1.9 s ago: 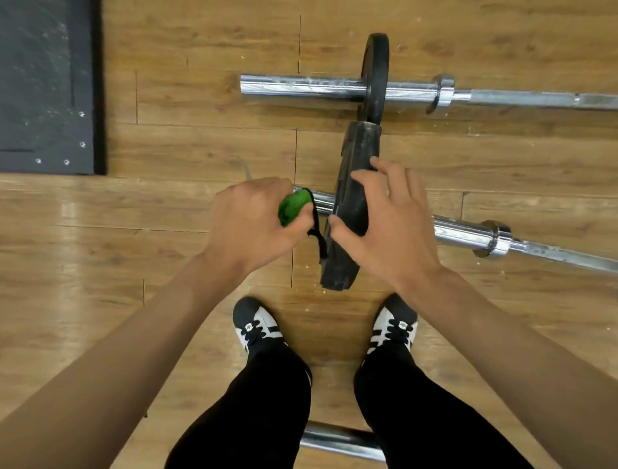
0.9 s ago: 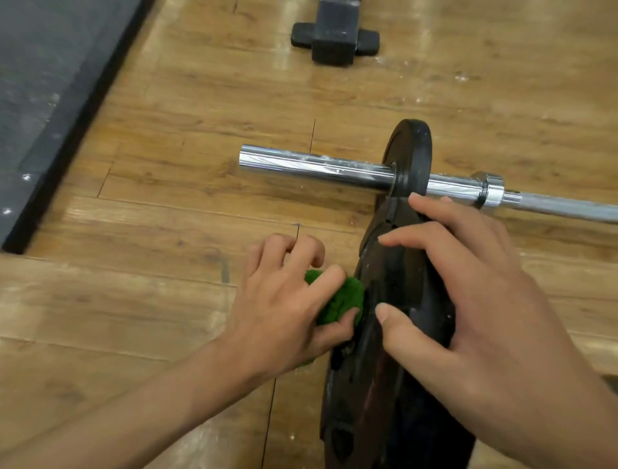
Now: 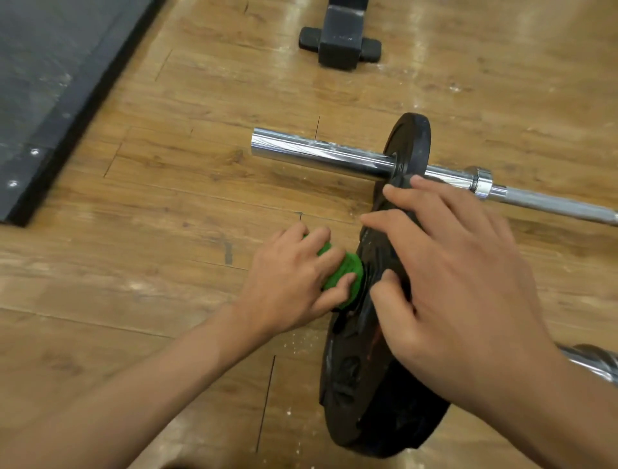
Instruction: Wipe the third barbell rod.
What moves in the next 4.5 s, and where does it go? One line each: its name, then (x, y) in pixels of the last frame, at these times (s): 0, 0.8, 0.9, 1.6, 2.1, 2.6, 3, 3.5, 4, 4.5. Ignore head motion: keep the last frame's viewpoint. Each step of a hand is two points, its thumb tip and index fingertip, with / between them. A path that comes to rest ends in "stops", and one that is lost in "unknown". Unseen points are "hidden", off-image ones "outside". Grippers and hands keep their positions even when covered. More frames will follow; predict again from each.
green cleaning cloth: (343, 274) (347, 269) (347, 277) (353, 267) (342, 265) (341, 267) (349, 286) (335, 269) (351, 280) (351, 257)
left hand: (348, 269)/(322, 262) (348, 279)/(336, 265) (345, 283)/(338, 261) (363, 246)/(338, 262) (352, 278)/(342, 263) (346, 281)/(338, 264) (364, 234)/(332, 255) (342, 280)/(337, 258) (366, 232)/(332, 252) (357, 242)/(331, 255)
right hand: (383, 274)/(369, 230) (393, 251)/(375, 229) (388, 252)/(371, 230) (387, 249)/(373, 232) (391, 247)/(371, 230) (392, 245)/(374, 227) (394, 244)/(374, 227) (397, 239)/(373, 227) (397, 236)/(375, 226) (395, 233)/(374, 224)

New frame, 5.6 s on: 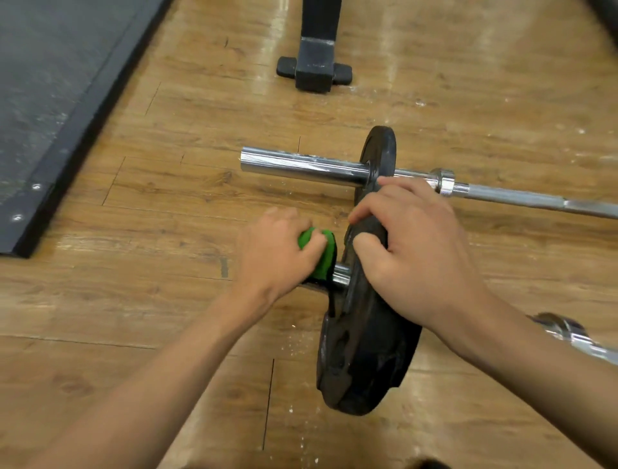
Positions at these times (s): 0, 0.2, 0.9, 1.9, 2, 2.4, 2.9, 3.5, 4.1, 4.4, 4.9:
green cleaning cloth: (319, 253) (319, 210) (510, 305) (419, 299) (412, 289) (417, 288) (457, 302) (425, 317) (469, 335) (510, 334) (503, 326)
left hand: (318, 228)/(302, 248) (319, 186)/(299, 213) (532, 284)/(492, 265) (500, 282)/(464, 219) (476, 292)/(451, 214) (467, 304)/(450, 224) (454, 294)/(430, 239) (442, 351)/(424, 272) (443, 342)/(422, 273) (446, 336)/(425, 267) (456, 292)/(455, 216)
right hand: (365, 231)/(351, 223) (382, 228)/(358, 203) (599, 330)/(543, 301) (427, 314)/(440, 274) (415, 301)/(426, 261) (424, 294)/(415, 282) (465, 309)/(463, 305) (433, 325)/(429, 305) (404, 322)/(404, 295) (486, 325)/(486, 311) (470, 322)/(474, 298)

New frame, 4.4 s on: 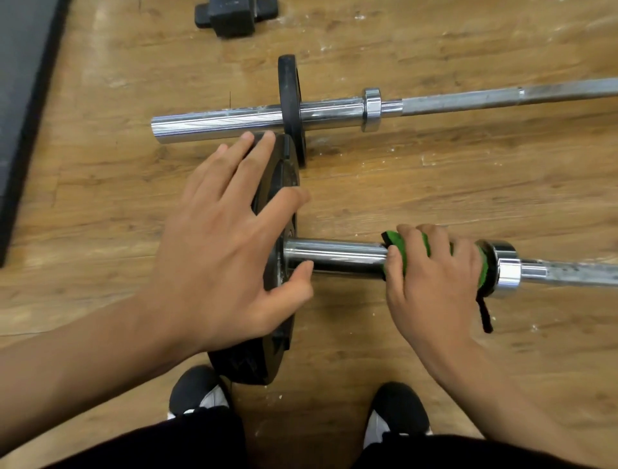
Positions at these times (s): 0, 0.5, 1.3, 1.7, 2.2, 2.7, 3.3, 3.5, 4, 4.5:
green cleaning cloth: (430, 248) (421, 241) (425, 238) (404, 231) (385, 236) (402, 273) (389, 293) (436, 305) (415, 308) (385, 279)
large black weight plate: (266, 261) (266, 261) (266, 261) (266, 261) (267, 237) (250, 282) (251, 316) (249, 324) (247, 318) (245, 311)
chrome barbell rod: (528, 270) (528, 270) (528, 270) (528, 270) (531, 252) (533, 291) (538, 321) (535, 328) (536, 319) (536, 310)
left hand: (303, 259)/(291, 194) (306, 212)/(307, 130) (311, 221)/(278, 125) (288, 214)/(275, 139) (295, 239)/(272, 159) (296, 280)/(313, 216) (271, 348)/(306, 279) (275, 382)/(298, 306) unknown
right hand: (401, 243)/(409, 230) (385, 244)/(393, 219) (384, 229)/(391, 212) (366, 231)/(371, 209) (315, 225)/(322, 218) (328, 255)/(336, 252) (311, 289)/(320, 279) (354, 298)/(358, 291) (331, 299)/(339, 292) (300, 272)/(314, 263)

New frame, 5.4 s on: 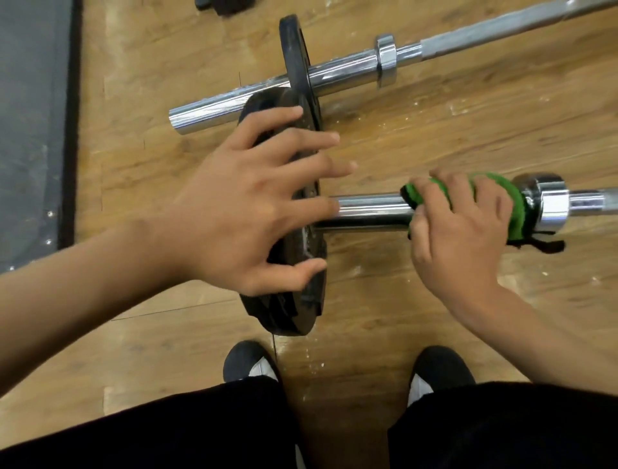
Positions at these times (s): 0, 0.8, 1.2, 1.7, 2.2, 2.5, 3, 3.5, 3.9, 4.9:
green cleaning cloth: (468, 196) (384, 196) (469, 193) (481, 183) (453, 213) (440, 236) (535, 256) (476, 267) (395, 249) (444, 189)
large black weight plate: (285, 218) (284, 204) (288, 201) (290, 204) (272, 236) (264, 267) (284, 293) (272, 311) (272, 284) (288, 201)
chrome barbell rod: (577, 202) (577, 189) (579, 188) (581, 189) (578, 225) (577, 247) (603, 274) (598, 297) (598, 273) (580, 186)
left hand: (325, 252)/(328, 200) (325, 207)/(333, 171) (320, 205)/(329, 173) (320, 209)/(322, 180) (300, 314)/(311, 254) (304, 269)/(312, 210) (319, 327)/(325, 274) (304, 367)/(323, 300) (299, 259)/(325, 203) (320, 213)/(319, 151)
right hand: (428, 202)/(429, 176) (327, 211)/(329, 173) (422, 194)/(435, 157) (442, 193)/(454, 163) (393, 219)/(398, 190) (349, 226)/(362, 219) (437, 236)/(447, 241) (421, 274)/(427, 252) (320, 258)/(323, 219) (387, 195)/(393, 158)

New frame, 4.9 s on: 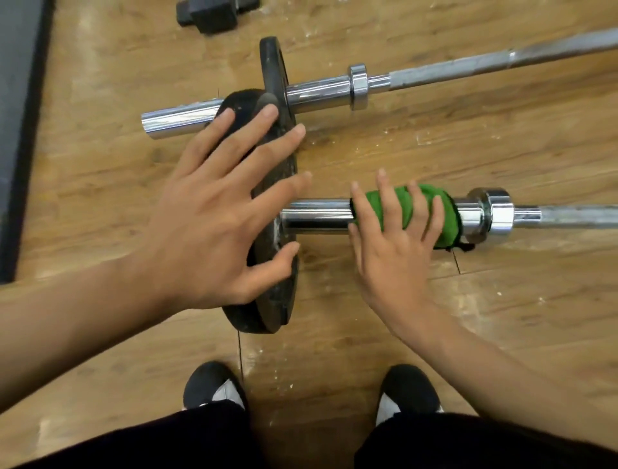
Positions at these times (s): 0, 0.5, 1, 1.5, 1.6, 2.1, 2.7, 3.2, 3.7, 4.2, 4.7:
green cleaning cloth: (410, 213) (443, 216) (442, 217) (397, 237) (446, 237) (397, 244) (542, 231) (506, 215) (508, 213) (507, 221) (498, 220)
large black weight plate: (261, 218) (264, 218) (251, 235) (249, 258) (248, 266) (247, 269) (249, 226) stops
chrome barbell rod: (523, 216) (534, 226) (526, 249) (535, 276) (534, 276) (591, 275) outside stops
left hand: (293, 231)/(294, 170) (292, 233)/(294, 174) (276, 270)/(282, 200) (271, 296)/(289, 220) (272, 300)/(295, 232) (272, 295)/(308, 234) (430, 246)/(403, 191) (448, 222)/(412, 201) (452, 212)/(408, 199) (453, 214)/(407, 207) (453, 214)/(406, 211)
right hand: (358, 216)/(364, 181) (404, 227)/(409, 191) (401, 226)/(410, 190) (348, 246)/(348, 213) (404, 239)/(407, 219) (337, 250)/(344, 233) (556, 225)/(540, 195) (478, 198)/(468, 199) (479, 210)/(479, 195) (483, 220)/(481, 201) (480, 222)/(477, 205)

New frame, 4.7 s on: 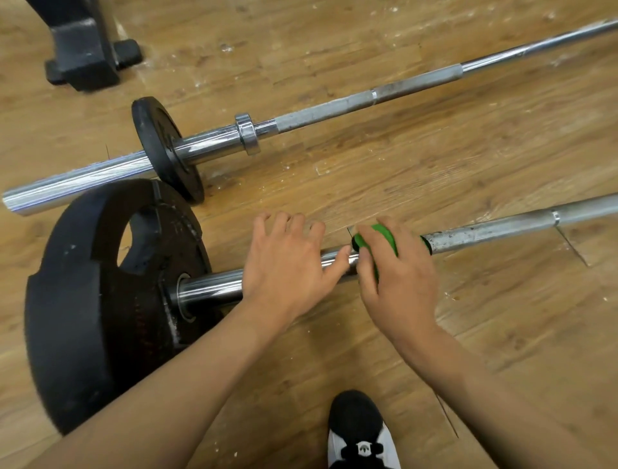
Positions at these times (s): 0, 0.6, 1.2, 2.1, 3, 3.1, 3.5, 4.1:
green cleaning cloth: (382, 240) (387, 238) (384, 243) (400, 248) (393, 239) (402, 243) (401, 246) (405, 273)
left hand: (344, 242)/(310, 244) (346, 245)/(313, 244) (348, 248)/(317, 243) (348, 252)/(312, 256) (346, 247)/(308, 251) (349, 247)/(310, 249) (351, 261)/(314, 264) (356, 300)/(318, 294)
right hand: (368, 244)/(365, 229) (368, 240)/(367, 232) (368, 252)/(363, 240) (390, 251)/(385, 236) (409, 213)/(388, 226) (381, 241)/(371, 236) (376, 246)/(368, 238) (385, 277)/(378, 263)

